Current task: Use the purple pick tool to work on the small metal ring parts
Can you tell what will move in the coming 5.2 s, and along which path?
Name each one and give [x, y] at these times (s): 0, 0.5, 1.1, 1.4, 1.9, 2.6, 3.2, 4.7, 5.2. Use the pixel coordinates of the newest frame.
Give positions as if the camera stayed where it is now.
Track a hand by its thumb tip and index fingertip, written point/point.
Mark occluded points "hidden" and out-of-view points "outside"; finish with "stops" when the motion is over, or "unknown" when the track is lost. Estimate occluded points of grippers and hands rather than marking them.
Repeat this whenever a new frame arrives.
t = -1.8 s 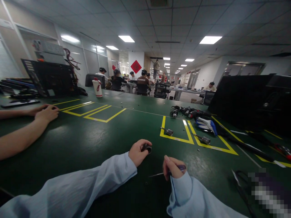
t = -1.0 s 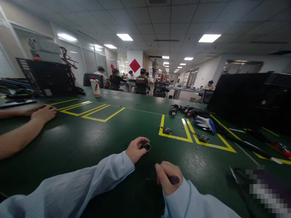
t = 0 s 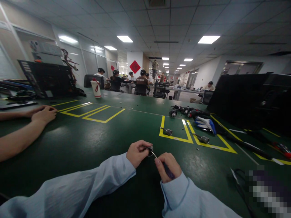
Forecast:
purple-handled pick tool: [163, 164] [162, 166] [163, 160] [154, 147] [154, 144] [155, 143] [155, 143] [157, 145] [157, 142]
cylindrical metal socket with stem: [149, 151] [148, 151] [143, 140] [144, 135] [144, 136] [144, 135] [145, 135] [146, 138] [146, 138]
left hand: [150, 151]/[151, 147] [150, 150]/[150, 148] [147, 147]/[147, 136] [147, 142]/[147, 133] [148, 141]/[146, 132] [149, 141]/[146, 132] [149, 140]/[146, 132] [149, 143]/[148, 134] [149, 145]/[149, 135]
right hand: [158, 161]/[157, 167] [156, 162]/[156, 168] [157, 157]/[157, 160] [152, 145]/[149, 145] [152, 141]/[148, 142] [153, 140]/[150, 141] [153, 140]/[150, 141] [154, 143]/[150, 144] [159, 140]/[155, 142]

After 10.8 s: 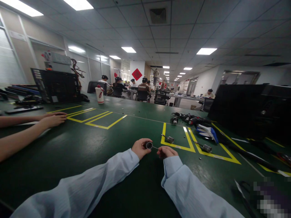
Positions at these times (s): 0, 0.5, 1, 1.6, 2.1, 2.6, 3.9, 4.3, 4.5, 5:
purple-handled pick tool: [160, 150] [160, 149] [161, 150] [161, 152] [164, 151] [162, 150] [187, 143] [176, 142] [179, 166] [206, 183]
cylindrical metal socket with stem: [149, 145] [149, 145] [148, 144] [147, 145] [148, 145] [157, 149] [189, 145] [192, 147] [194, 148] [194, 148]
cylindrical metal socket with stem: [170, 139] [170, 139] [170, 139] [170, 139] [170, 139] [170, 139] [161, 196] [164, 204] [163, 200] [165, 205]
left hand: [151, 152]/[152, 142] [152, 152]/[152, 142] [151, 149]/[151, 141] [150, 147]/[151, 142] [151, 145]/[151, 141] [163, 151]/[164, 142] outside outside outside outside/[172, 207]
right hand: [160, 148]/[159, 150] [161, 148]/[159, 149] [162, 148]/[160, 151] [158, 149]/[157, 153] [160, 150]/[160, 151] [163, 150]/[158, 148] [187, 143]/[187, 140] [172, 142]/[170, 140] [173, 166]/[170, 164] [203, 168]/[205, 184]

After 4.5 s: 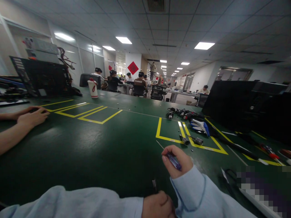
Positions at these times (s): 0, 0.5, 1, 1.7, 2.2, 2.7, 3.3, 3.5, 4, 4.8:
purple-handled pick tool: [171, 158] [195, 172] [192, 186] [189, 193] [188, 200] [185, 192] [183, 200] [182, 202] [176, 203] [198, 197]
cylindrical metal socket with stem: [156, 188] [156, 193] [156, 190] [153, 170] [149, 160] [158, 172] stops
left hand: [167, 209]/[165, 214] [150, 206]/[163, 194] [150, 195]/[163, 193] [165, 197]/[164, 194] [160, 182]/[163, 185] [157, 176]/[166, 168] [156, 174]/[163, 165] [157, 175]/[164, 166] [157, 175]/[164, 169] [157, 174]/[163, 166]
right hand: [165, 158]/[163, 156] [193, 158]/[194, 173] [188, 169]/[190, 189] [181, 178]/[190, 204] [177, 188]/[189, 214] [175, 174]/[184, 199] [178, 196]/[177, 206] [175, 195]/[174, 206] [170, 197]/[171, 210] [181, 182]/[187, 210]

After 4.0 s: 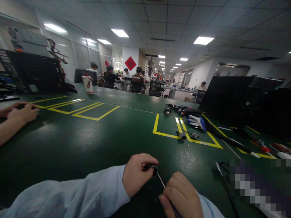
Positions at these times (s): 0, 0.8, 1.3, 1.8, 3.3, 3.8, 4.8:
purple-handled pick tool: [170, 197] [192, 191] [179, 189] [183, 184] [179, 194] [176, 198] [175, 191]
left hand: [152, 170]/[159, 164] [152, 169]/[159, 161] [153, 170]/[158, 161] [155, 172]/[159, 159] [153, 172]/[160, 163] [153, 171]/[161, 165] [151, 166]/[158, 159]
right hand: [164, 191]/[164, 204] [175, 177]/[180, 203] [166, 175]/[173, 200] [179, 175]/[176, 190] [171, 187]/[171, 198] [167, 191]/[167, 200] [163, 182]/[168, 200]

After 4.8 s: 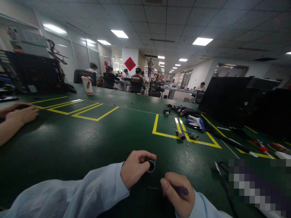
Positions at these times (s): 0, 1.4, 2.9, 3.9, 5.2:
purple-handled pick tool: [174, 190] [175, 190] [157, 138] hidden [154, 138]
cylindrical metal socket with stem: [151, 165] [152, 167] [136, 126] [140, 129] [142, 133]
left hand: [150, 165]/[157, 158] [154, 165]/[158, 159] [136, 128]/[138, 122] [145, 133]/[143, 131] [145, 136]/[145, 135]
right hand: [162, 181]/[167, 199] [168, 185]/[166, 192] [152, 134]/[153, 139] unknown

